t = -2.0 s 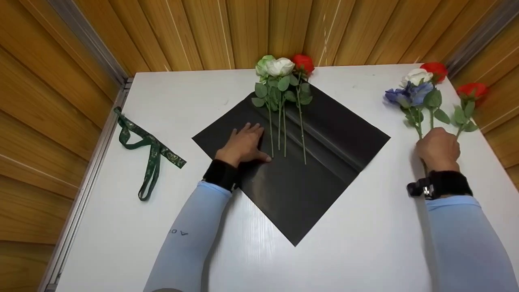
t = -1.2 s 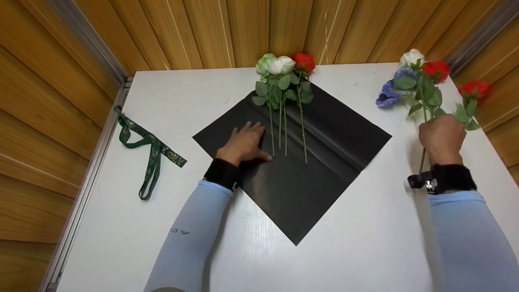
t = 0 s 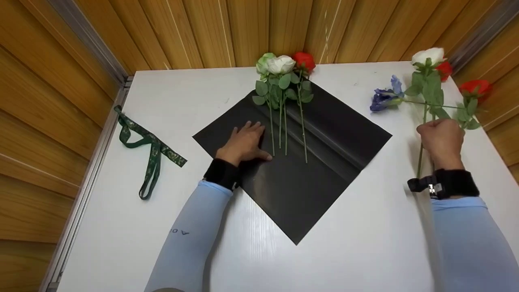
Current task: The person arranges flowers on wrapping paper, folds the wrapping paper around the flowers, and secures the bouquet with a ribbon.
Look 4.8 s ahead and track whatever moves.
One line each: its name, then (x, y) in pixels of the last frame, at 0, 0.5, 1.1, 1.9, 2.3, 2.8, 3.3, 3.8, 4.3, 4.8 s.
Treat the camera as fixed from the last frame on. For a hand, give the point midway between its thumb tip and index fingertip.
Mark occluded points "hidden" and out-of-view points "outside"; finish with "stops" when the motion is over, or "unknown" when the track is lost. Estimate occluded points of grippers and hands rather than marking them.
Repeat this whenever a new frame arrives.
white rose with leafy stem: (426, 105) (428, 91) (302, 95) (294, 100) (298, 99) stops
right hand: (426, 132) (421, 115) (308, 118) (302, 122) (301, 123) (305, 122) (351, 120) (395, 129) (428, 133) (428, 134)

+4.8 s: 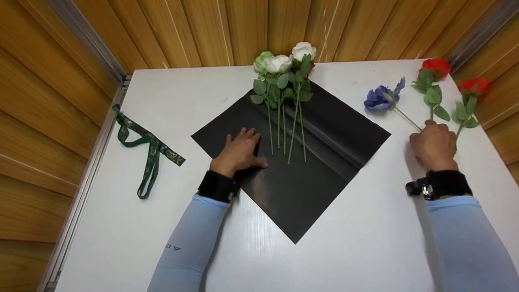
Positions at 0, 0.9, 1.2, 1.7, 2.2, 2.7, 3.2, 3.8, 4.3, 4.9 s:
red rose with leafy stem: (431, 111) (429, 111) (435, 89) (321, 78) (271, 94) (268, 99) stops
right hand: (426, 133) (435, 149) (430, 133) (324, 130) (287, 135) (303, 136) (302, 140) (303, 139) (327, 129) (371, 127)

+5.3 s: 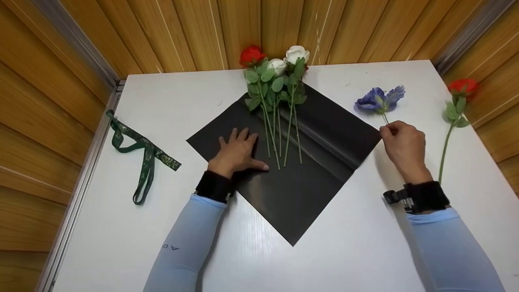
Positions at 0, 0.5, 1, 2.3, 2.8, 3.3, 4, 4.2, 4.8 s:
red rose with leafy stem: (452, 127) (452, 127) (452, 126) (446, 113) (397, 83) (295, 91) (284, 99) stops
right hand: (389, 130) (415, 133) (445, 150) (431, 145) (386, 119) (300, 125) (292, 133) stops

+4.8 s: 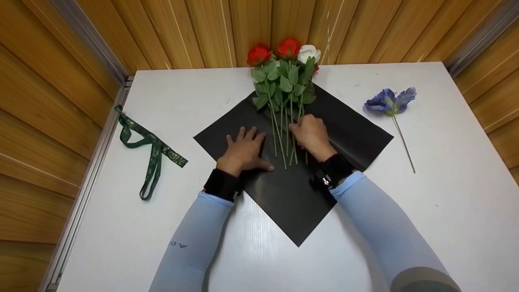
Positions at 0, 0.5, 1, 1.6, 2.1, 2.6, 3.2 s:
blue flower with thin stem: (395, 121) (395, 121) (395, 121) (395, 121) (400, 115) (336, 80) (285, 67)
right hand: (298, 132) (318, 127) (362, 128) (416, 152) (413, 147) (348, 118) (298, 103)

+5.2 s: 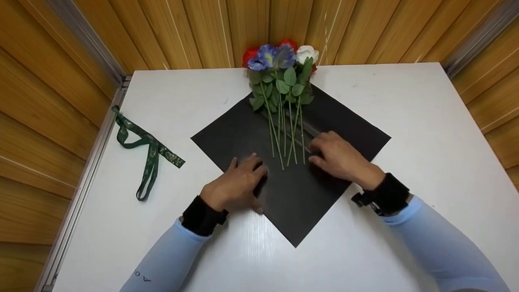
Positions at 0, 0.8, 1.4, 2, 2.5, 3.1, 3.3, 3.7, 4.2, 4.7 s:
black wrapping paper sheet: (291, 150) (292, 147) (291, 139) stops
left hand: (267, 197) (266, 168) (261, 160) (254, 153) (248, 157) (238, 157) (240, 154) (256, 166) (270, 160) (269, 163)
right hand: (314, 156) (335, 171) (339, 157) (343, 157) (344, 157) (350, 164) (349, 160) (331, 164) (317, 159) (326, 166)

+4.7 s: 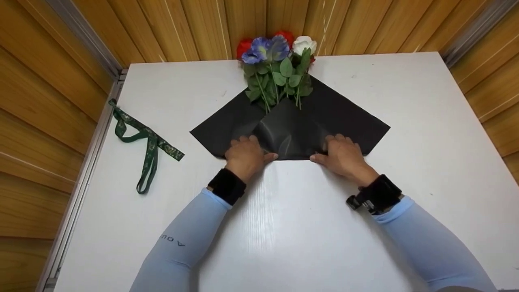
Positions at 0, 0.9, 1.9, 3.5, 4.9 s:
left hand: (267, 155) (269, 153) (268, 153) (240, 154) (237, 175)

